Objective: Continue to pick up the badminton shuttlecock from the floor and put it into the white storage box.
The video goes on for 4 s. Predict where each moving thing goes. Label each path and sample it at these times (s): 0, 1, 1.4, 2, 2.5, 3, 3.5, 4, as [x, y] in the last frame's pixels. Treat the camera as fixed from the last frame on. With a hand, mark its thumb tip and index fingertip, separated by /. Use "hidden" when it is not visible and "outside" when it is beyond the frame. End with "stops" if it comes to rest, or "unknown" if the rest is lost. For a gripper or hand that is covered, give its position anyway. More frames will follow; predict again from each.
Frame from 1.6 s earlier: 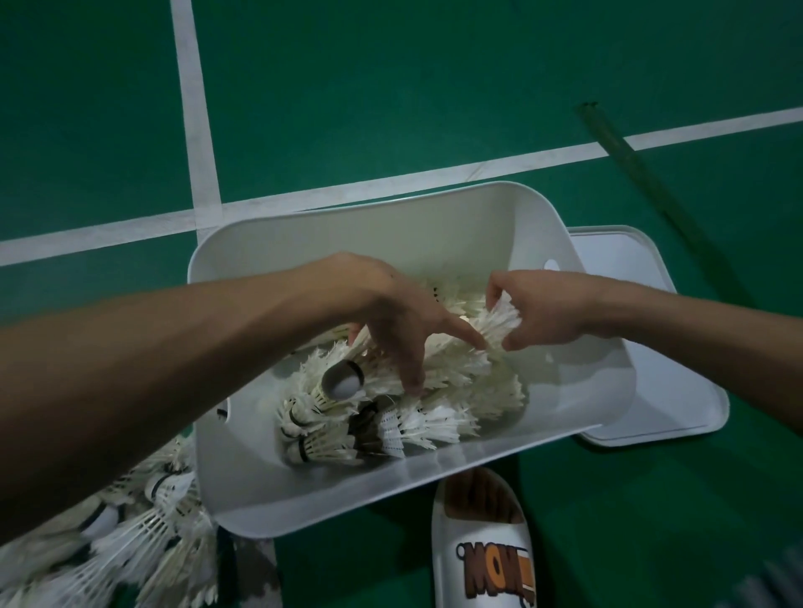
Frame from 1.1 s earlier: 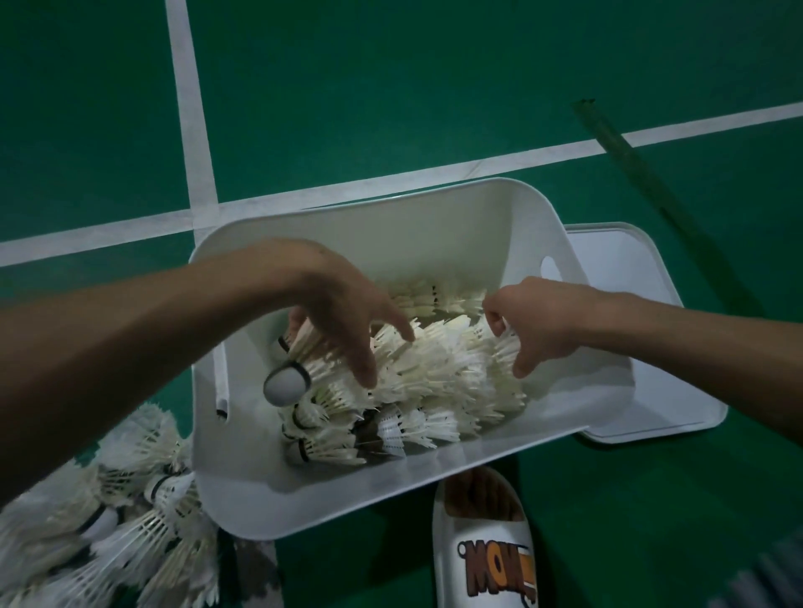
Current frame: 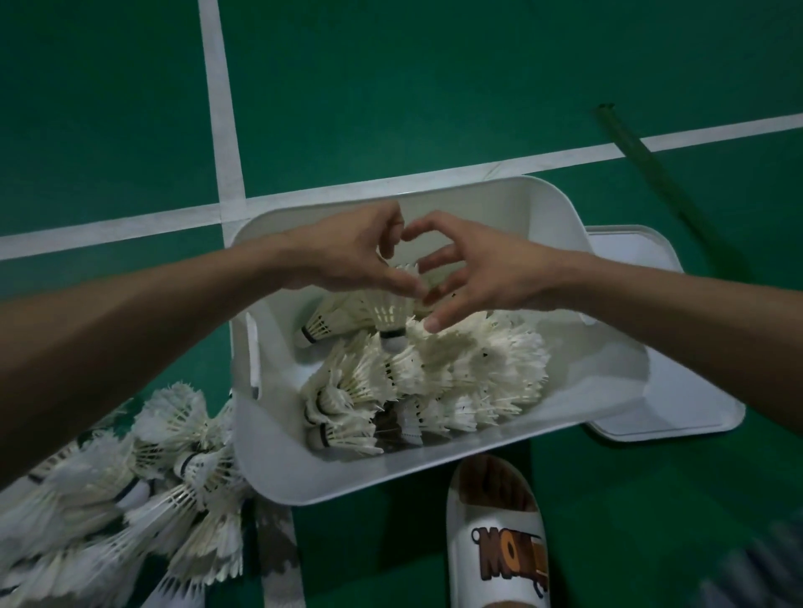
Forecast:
white feather shuttlecock: [390, 310] [358, 293] [324, 325] [306, 339] [304, 344] hidden hidden hidden
white feather shuttlecock: hidden [211, 473] [211, 473] [211, 473] [211, 473] [211, 473] [191, 480] [156, 427]
frayed shuttlecock with green markings: [172, 420] [172, 420] [172, 420] [172, 420] [172, 420] [172, 420] [152, 405] [146, 392]
left hand: [434, 295]/[404, 251] [350, 294]/[366, 265] [318, 291]/[321, 269] [199, 415]/[210, 345] [141, 484]/[169, 392] [134, 473]/[164, 419] [121, 474]/[137, 417] [123, 463]/[137, 408]
right hand: [429, 332]/[405, 247] [366, 314]/[348, 260] [326, 348]/[315, 302] [314, 357]/[308, 306] [278, 311]/[283, 279] [103, 476]/[89, 426] [161, 538]/[145, 472] [130, 452]/[100, 393]

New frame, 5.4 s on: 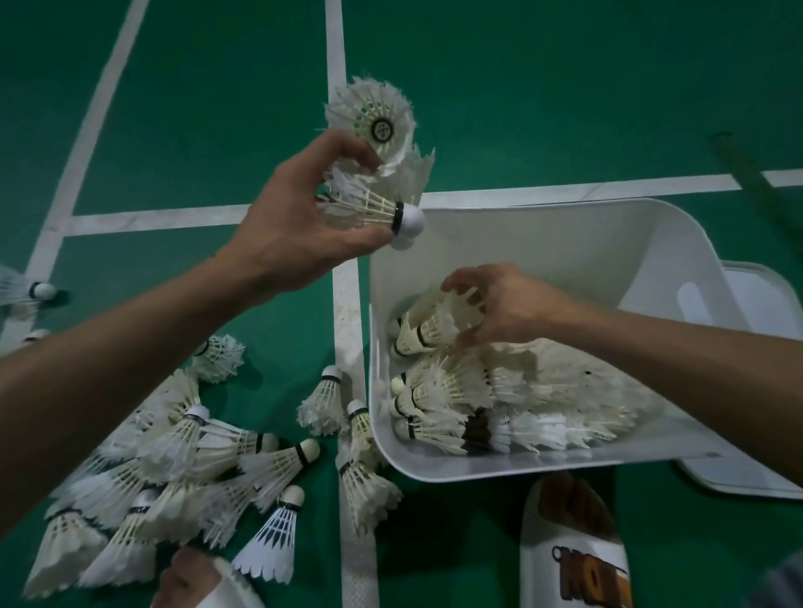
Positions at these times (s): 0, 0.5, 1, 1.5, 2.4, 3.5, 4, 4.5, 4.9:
white feather shuttlecock: [448, 318] [467, 314] [446, 322] [444, 333] hidden hidden hidden hidden hidden
shuttlecock with bright white cork: [373, 209] [417, 233] [407, 245] [406, 251] [404, 251] [452, 311] [453, 284] [455, 278] [445, 279]
frayed shuttlecock with green markings: [371, 120] [427, 145] [415, 168] [418, 174] [423, 194] [487, 268] [524, 283] [499, 301] [470, 315]
white feather shuttlecock: [409, 179] [459, 205] [444, 225] [448, 229] [468, 302] hidden hidden hidden hidden
left hand: [392, 233]/[377, 169] [436, 254]/[426, 190] [425, 269]/[418, 207] [425, 279]/[421, 217] [420, 278]/[413, 229] [460, 334]/[475, 286] [440, 304]/[459, 251] [444, 299]/[462, 251] [451, 305]/[474, 253]
right hand: [450, 348]/[442, 284] [461, 321]/[454, 257] [452, 331]/[442, 284] [479, 266]/[479, 231] [458, 321]/[466, 270] [496, 314]/[479, 196] [517, 288]/[516, 247] [498, 300]/[498, 277] [481, 331]/[476, 285]

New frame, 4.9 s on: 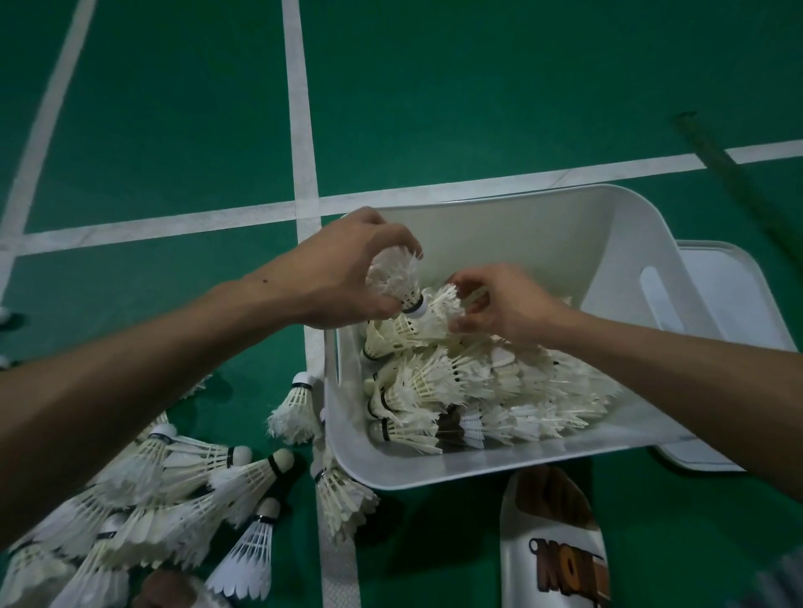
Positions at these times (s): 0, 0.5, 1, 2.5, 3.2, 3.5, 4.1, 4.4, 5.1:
shuttlecock with bright white cork: [397, 280] [469, 276] [509, 274] [451, 321] hidden hidden hidden hidden hidden
frayed shuttlecock with green markings: [435, 312] [439, 329] hidden hidden hidden hidden hidden hidden hidden
white feather shuttlecock: [295, 410] [295, 410] [295, 410] [295, 410] [295, 410] [299, 419] [300, 385] [259, 359] [371, 156]
shuttlecock with cream cork: [256, 479] [256, 479] [256, 479] [256, 479] [256, 479] [256, 479] [251, 483] [267, 483] [222, 220]
left hand: [407, 305]/[428, 251] [479, 314]/[489, 232] [423, 351]/[472, 289] [353, 264]/[341, 233] [246, 490]/[245, 427] [243, 490]/[240, 428] [239, 466]/[271, 445] [254, 499]/[264, 440] [230, 255]/[211, 206]
right hand: [446, 328]/[441, 282] [476, 311]/[455, 220] [521, 288]/[510, 250] [406, 270]/[405, 220] [265, 433]/[268, 380] [272, 443]/[271, 397] [251, 414]/[275, 379] [190, 381]/[236, 356] [349, 208]/[326, 98]

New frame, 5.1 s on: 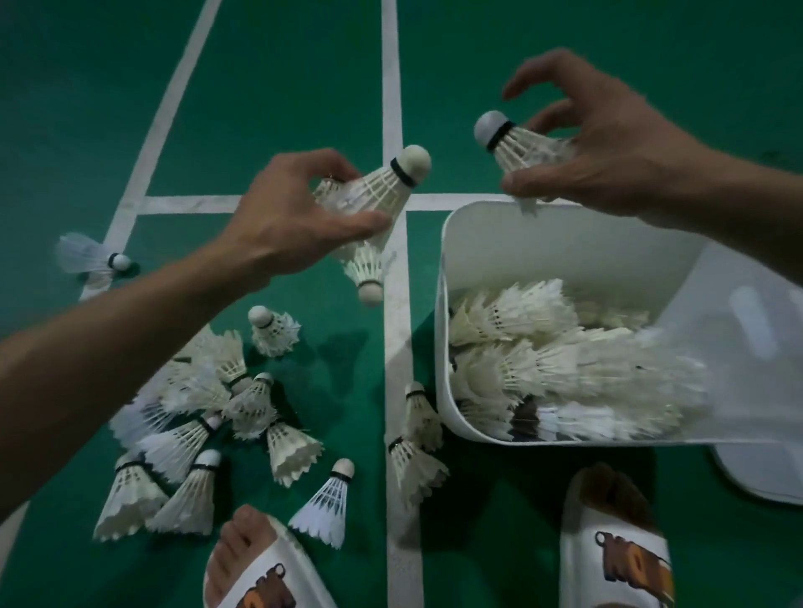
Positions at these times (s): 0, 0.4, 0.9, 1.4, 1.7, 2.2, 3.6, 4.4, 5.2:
white feather shuttlecock: [523, 148] [624, 223] [604, 300] [570, 302] [563, 302] hidden hidden hidden hidden
shuttlecock with cream cork: [383, 189] [543, 212] [544, 323] [539, 321] [536, 317] [555, 293] [614, 273] [600, 282] [584, 286]
white feather shuttlecock: [366, 270] [443, 258] stops
white feather shuttlecock: [329, 194] [495, 187] hidden hidden hidden [534, 249] hidden hidden hidden
left hand: [386, 219]/[368, 178] [531, 242]/[523, 196] [533, 328]/[547, 306] [528, 324]/[540, 301] [525, 320]/[536, 296] [541, 302]/[543, 273] [527, 324]/[578, 287] [523, 320]/[572, 281] [516, 325]/[567, 282]
right hand: [501, 189]/[499, 93] [616, 258]/[623, 206] [606, 315]/[604, 274] [565, 318]/[565, 280] [580, 318]/[564, 276] [602, 287]/[587, 244] [603, 278]/[619, 265] [611, 280]/[609, 255] [589, 300]/[587, 255]

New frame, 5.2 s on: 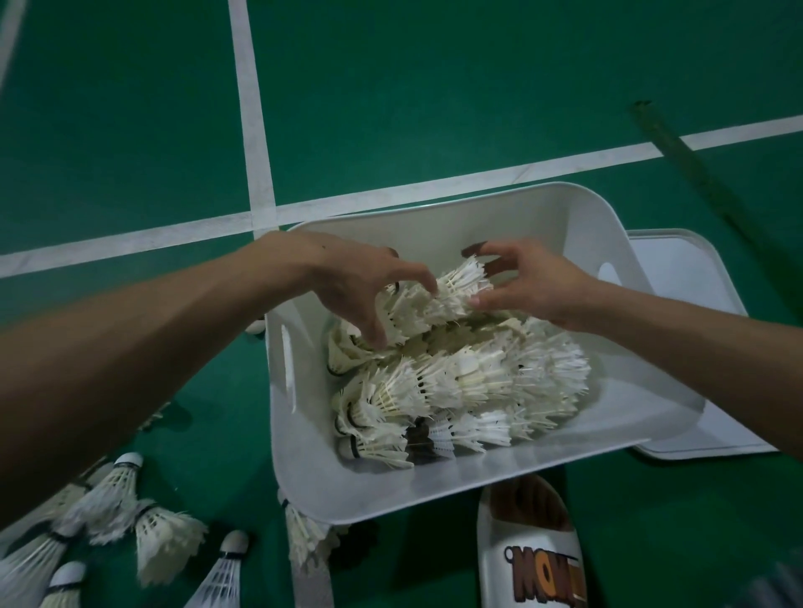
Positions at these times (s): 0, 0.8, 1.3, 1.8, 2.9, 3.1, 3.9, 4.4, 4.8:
white feather shuttlecock: hidden [459, 277] [523, 259] [516, 278] [497, 286] [498, 295] [500, 305] [500, 305] hidden
left hand: [388, 349]/[441, 287] [477, 313]/[474, 255] [505, 263]/[485, 232] [442, 333]/[498, 281] [383, 367]/[462, 284] [377, 359]/[467, 291] [406, 303]/[426, 254] [179, 329]/[174, 288] [143, 415]/[160, 363]
right hand: [464, 304]/[461, 251] [490, 301]/[480, 225] [508, 286]/[517, 203] [504, 296]/[507, 253] [503, 301]/[492, 250] [504, 307]/[488, 261] [471, 300]/[463, 256] [182, 271]/[198, 242] [221, 331]/[202, 292]

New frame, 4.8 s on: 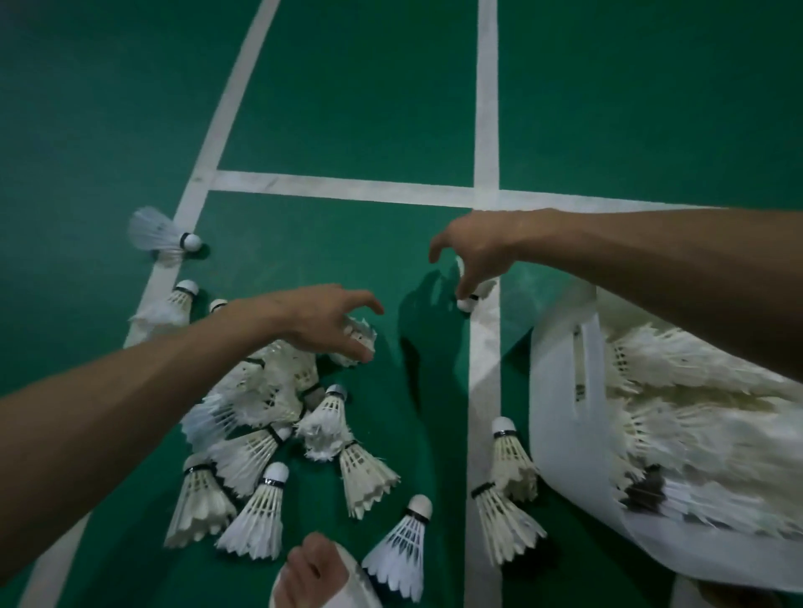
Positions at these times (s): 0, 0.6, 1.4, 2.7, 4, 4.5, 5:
white feather shuttlecock: [473, 288] [443, 281] outside outside outside stops
white feather shuttlecock: hidden hidden [613, 324] [682, 371] [653, 390] [720, 365] [750, 449]
frayed white shuttlecock: [354, 341] [366, 368] [625, 240] hidden hidden [785, 318] [651, 326]
white feather shuttlecock: hidden [338, 391] [337, 317] stops
left hand: [373, 357]/[383, 312] [357, 371]/[377, 358] [670, 271]/[691, 229] [767, 383]/outside [721, 378]/[794, 325] outside [663, 312]/[704, 288]
right hand: [455, 301]/[433, 257] [460, 302]/[424, 261] [778, 229]/[762, 154] outside outside [759, 372]/[756, 275] [743, 478]/[754, 414]

